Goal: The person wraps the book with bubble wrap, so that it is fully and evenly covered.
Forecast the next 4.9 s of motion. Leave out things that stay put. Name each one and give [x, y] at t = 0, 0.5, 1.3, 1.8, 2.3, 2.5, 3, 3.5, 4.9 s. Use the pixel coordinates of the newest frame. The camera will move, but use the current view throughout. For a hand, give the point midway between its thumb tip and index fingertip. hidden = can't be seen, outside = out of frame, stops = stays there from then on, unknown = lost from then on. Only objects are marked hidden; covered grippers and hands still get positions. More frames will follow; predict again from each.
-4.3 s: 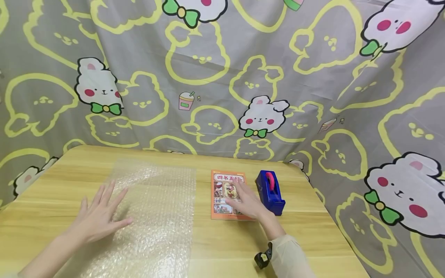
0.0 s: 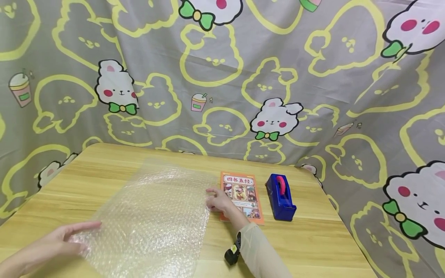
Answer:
right hand: [205, 199] [206, 200] [207, 202] [208, 201] [212, 200] [216, 201] [230, 203] [239, 204] [254, 205]

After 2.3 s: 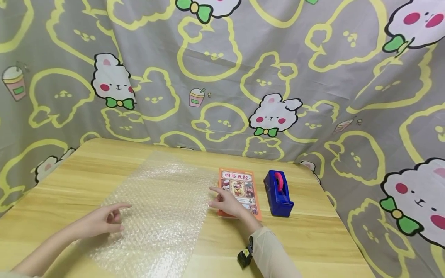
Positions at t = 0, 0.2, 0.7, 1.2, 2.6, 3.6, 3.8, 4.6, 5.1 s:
left hand: [125, 218] [143, 215] [177, 210] [207, 206] [229, 208] [228, 199] [227, 197] [230, 191] [221, 190]
right hand: [209, 196] [214, 197] [227, 199] [236, 200] [252, 202] [252, 203] [252, 202] [255, 196] [252, 191]

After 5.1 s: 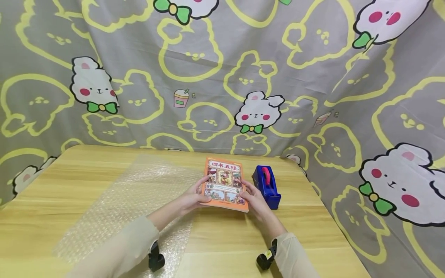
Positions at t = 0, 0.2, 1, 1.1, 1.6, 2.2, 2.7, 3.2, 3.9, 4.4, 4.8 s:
orange illustrated book: [225, 183] [222, 184] [208, 186] [205, 186] [189, 186] [175, 190] [157, 194] [148, 198] [150, 202] stops
left hand: [210, 189] [207, 189] [190, 186] [186, 186] [168, 190] [153, 196] [133, 202] [124, 208] [126, 211] stops
right hand: [241, 187] [238, 187] [225, 188] [223, 188] [209, 187] [196, 188] [178, 191] [170, 197] [170, 200] stops

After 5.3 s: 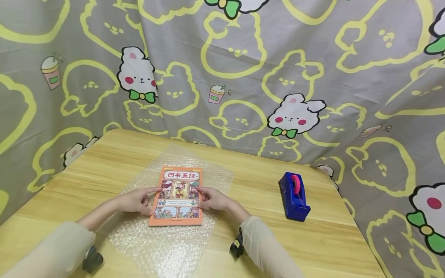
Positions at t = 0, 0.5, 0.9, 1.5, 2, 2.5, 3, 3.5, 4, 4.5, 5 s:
right hand: [196, 198] [196, 197] [195, 201] [195, 222] [202, 232] [205, 244] [200, 236] [195, 220] [185, 214] [183, 207] [181, 205]

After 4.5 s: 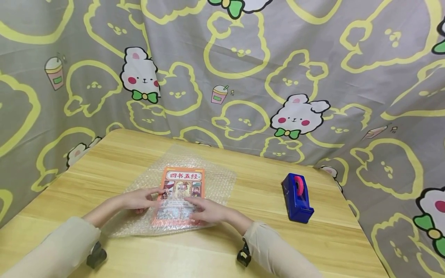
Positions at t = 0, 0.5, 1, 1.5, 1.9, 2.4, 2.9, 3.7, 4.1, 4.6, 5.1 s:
left hand: [163, 199] [162, 204] [160, 204] [160, 213] stops
right hand: [185, 208] [184, 205] [181, 206] [183, 203] [183, 200] [185, 195] [197, 175] [210, 161] [204, 160] [202, 157] [195, 161]

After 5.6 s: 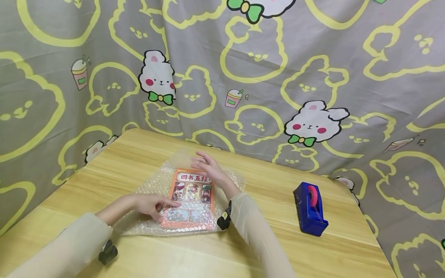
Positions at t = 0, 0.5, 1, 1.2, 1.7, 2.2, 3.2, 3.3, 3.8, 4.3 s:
left hand: [170, 215] [169, 215] [174, 215] [174, 216] [176, 211] [180, 209] stops
right hand: [196, 158] [192, 172] [187, 186] [187, 186] [200, 174] [222, 166] [245, 176] [240, 179] [225, 179] [211, 183]

